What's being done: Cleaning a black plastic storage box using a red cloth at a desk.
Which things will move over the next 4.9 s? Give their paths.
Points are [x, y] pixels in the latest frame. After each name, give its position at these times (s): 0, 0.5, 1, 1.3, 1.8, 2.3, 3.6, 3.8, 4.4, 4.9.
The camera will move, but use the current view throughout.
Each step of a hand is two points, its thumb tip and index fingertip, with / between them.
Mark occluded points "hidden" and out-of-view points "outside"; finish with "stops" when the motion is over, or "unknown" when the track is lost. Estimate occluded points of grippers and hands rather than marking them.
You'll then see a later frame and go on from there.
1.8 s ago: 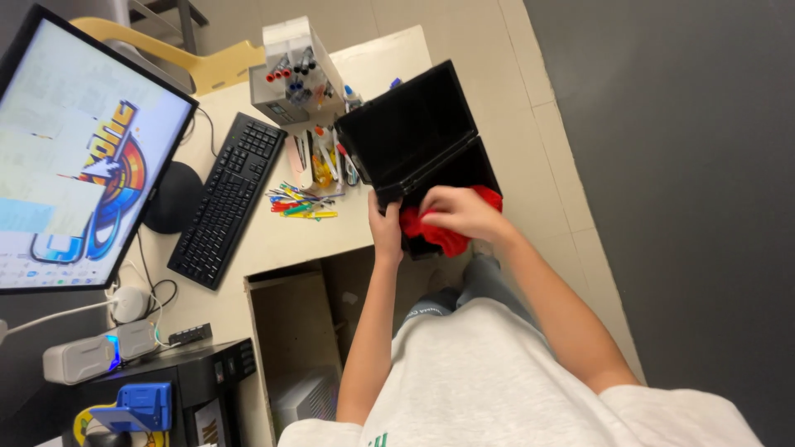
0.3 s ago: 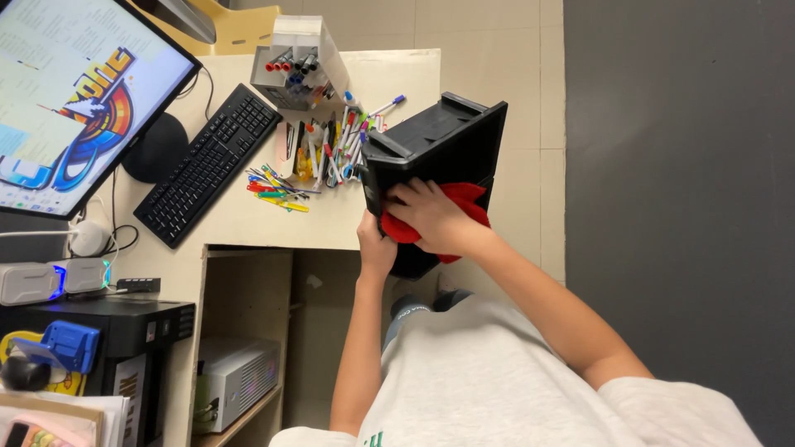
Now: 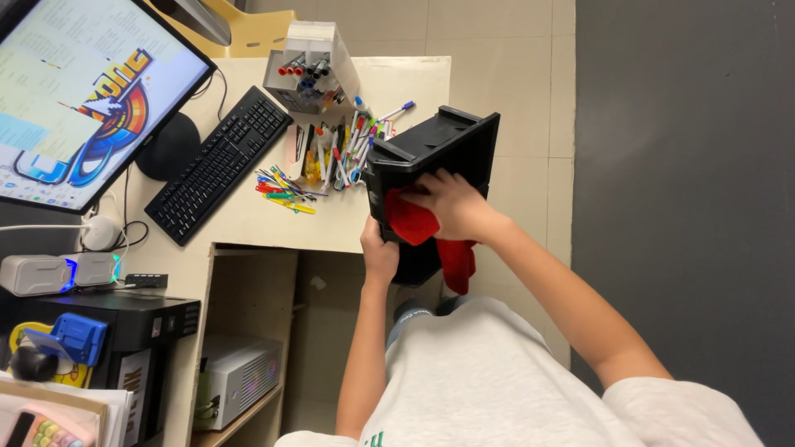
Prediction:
black plastic storage box: [431, 186] [425, 191] [429, 188] [428, 193] [424, 202] [403, 186] [375, 195] [370, 192] [372, 181] [370, 184]
red cloth: [429, 230] [453, 206] [457, 217] [443, 225] [454, 234] [428, 238] [414, 241] [413, 243] [420, 229] [422, 234]
left hand: [387, 237]/[387, 200] [384, 238]/[386, 205] [385, 238]/[386, 207] [393, 234]/[390, 209] [381, 231]/[382, 206] [406, 204]/[394, 195] [383, 209]/[378, 208] [378, 204]/[372, 208] [384, 193]/[376, 191] [387, 199]/[364, 185]
right hand: [432, 233]/[405, 197] [449, 218]/[427, 190] [411, 243]/[389, 216] [442, 217]/[416, 199] [458, 218]/[443, 190] [439, 222]/[432, 203] [417, 235]/[407, 203] [422, 246]/[409, 222] [411, 231]/[401, 200] [426, 221]/[418, 198]

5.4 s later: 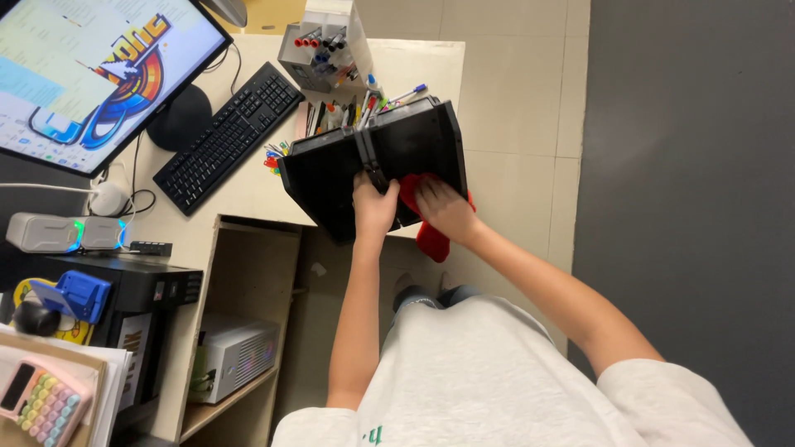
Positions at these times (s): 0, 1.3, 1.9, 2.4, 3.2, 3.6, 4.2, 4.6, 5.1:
black plastic storage box: [375, 168] [391, 142] [362, 143] [377, 121] [369, 133] [372, 141] [416, 118] [413, 128] [420, 140]
red cloth: [430, 219] [417, 238] [441, 226] [428, 211] [440, 201] [436, 203] [430, 222] [366, 230] [381, 222]
left hand: [395, 180]/[373, 173] [393, 205]/[385, 192] [366, 198]/[367, 185] [374, 186]/[338, 169] [355, 188]/[341, 164] [349, 188]/[344, 161] [376, 194]/[342, 168] [362, 178]/[345, 150] [357, 179]/[368, 173]
right hand: [430, 210]/[421, 191] [420, 252]/[412, 220] [460, 205]/[448, 193] [406, 239]/[379, 211] [403, 220]/[393, 198] [428, 206]/[414, 198] [394, 217]/[383, 196] [370, 246]/[366, 201] [384, 239]/[374, 215]

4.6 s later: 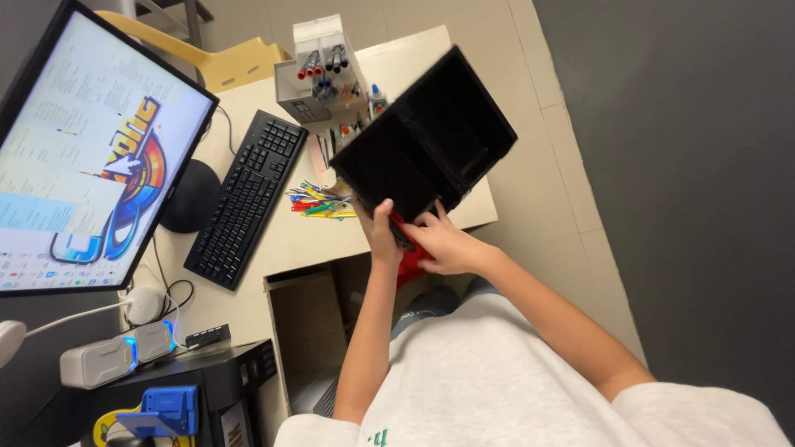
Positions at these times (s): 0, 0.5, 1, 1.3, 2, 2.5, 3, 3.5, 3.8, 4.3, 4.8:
black plastic storage box: [422, 139] [429, 147] [416, 161] [458, 161] [469, 175] [466, 184] [471, 186] [458, 173] [477, 180] [456, 169] [454, 162]
red cloth: [411, 255] [424, 241] [449, 167] [442, 211] [451, 230] [441, 232] [441, 238] [434, 227] [443, 211] [453, 220] [457, 234]
left hand: [390, 205]/[360, 183] [381, 207]/[389, 196] [393, 201]/[410, 191] [398, 201]/[409, 201] [402, 198]/[421, 202] [413, 205]/[409, 192] [411, 207]/[399, 181] [399, 203]/[394, 181] [424, 209]/[408, 181] [402, 206]/[393, 179] [396, 207]/[393, 183]
right hand: [420, 269]/[401, 226] [432, 257]/[414, 237] [445, 111]/[465, 96] [404, 202]/[388, 175] [430, 223]/[413, 206] [416, 186]/[422, 168] [405, 199]/[400, 178] [423, 244]/[409, 236] [446, 183]/[437, 158] [416, 231]/[436, 208] [416, 246]/[421, 238]

